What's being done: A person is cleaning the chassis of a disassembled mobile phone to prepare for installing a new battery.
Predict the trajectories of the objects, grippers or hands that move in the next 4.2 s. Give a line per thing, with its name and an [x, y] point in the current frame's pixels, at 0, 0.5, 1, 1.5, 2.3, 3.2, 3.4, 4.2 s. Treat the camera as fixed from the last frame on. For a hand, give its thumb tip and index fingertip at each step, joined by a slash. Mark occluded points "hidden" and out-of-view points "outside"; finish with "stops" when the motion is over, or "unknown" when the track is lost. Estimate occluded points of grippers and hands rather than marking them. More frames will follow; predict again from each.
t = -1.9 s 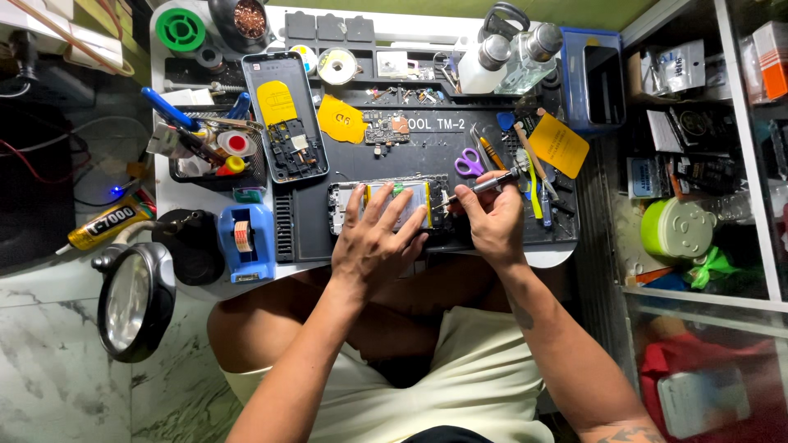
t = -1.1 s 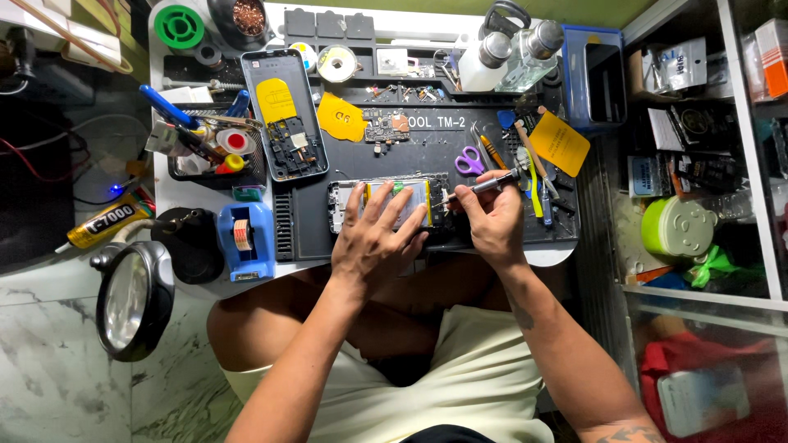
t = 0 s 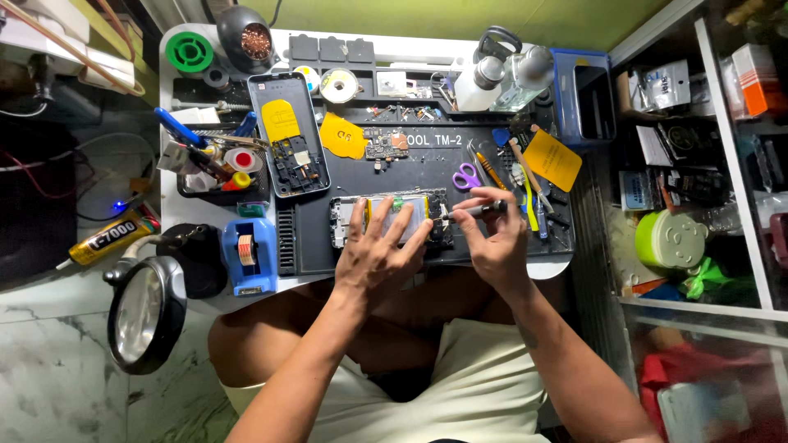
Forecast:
right hand: [458, 211]/[471, 192] [452, 215]/[478, 191] [452, 216]/[477, 190] [453, 216]/[478, 191] [453, 215]/[478, 191] [437, 210]/[449, 217] [430, 208]/[437, 212] [429, 199]/[422, 193]

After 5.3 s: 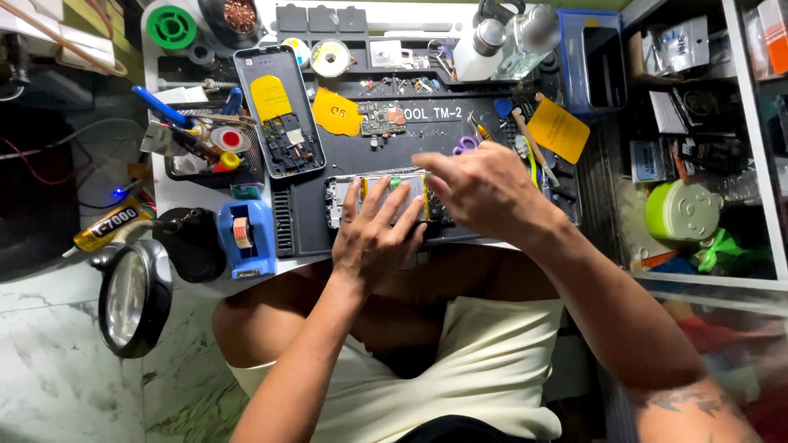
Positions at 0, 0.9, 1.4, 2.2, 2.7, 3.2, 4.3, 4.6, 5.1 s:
right hand: [428, 179]/[413, 166] [437, 188]/[410, 167] [436, 186]/[428, 177] [442, 194]/[458, 189] [432, 192]/[455, 187] [443, 192]/[465, 192] [430, 182]/[458, 184] [427, 185]/[452, 185] [474, 160]/[468, 156]

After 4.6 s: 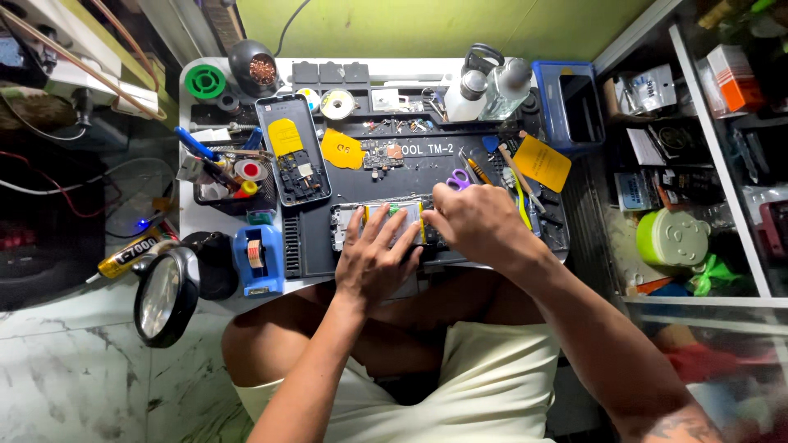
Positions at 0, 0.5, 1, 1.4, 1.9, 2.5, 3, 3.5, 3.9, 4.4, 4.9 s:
silver precision screwdriver with black cap: hidden [500, 192] [463, 148] [451, 146] [469, 183] [480, 217] stops
right hand: [425, 212]/[447, 211] [466, 189]/[461, 186] [441, 150]/[446, 151] [432, 150]/[435, 150] [441, 186]/[439, 182] [463, 219]/[472, 209] [466, 216]/[486, 204] [469, 221]/[498, 200] stops

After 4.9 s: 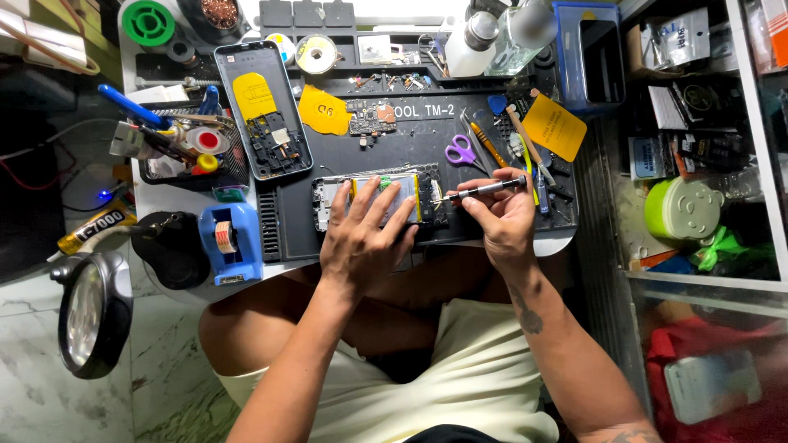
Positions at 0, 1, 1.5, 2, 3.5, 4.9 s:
silver precision screwdriver with black cap: [485, 190] [485, 192] [480, 205] [472, 209] [463, 210] [482, 201]
right hand: [465, 198]/[497, 175] [464, 202]/[495, 181] [456, 208]/[482, 194] [449, 209]/[469, 198] [445, 211]/[456, 199] [460, 208]/[483, 193]

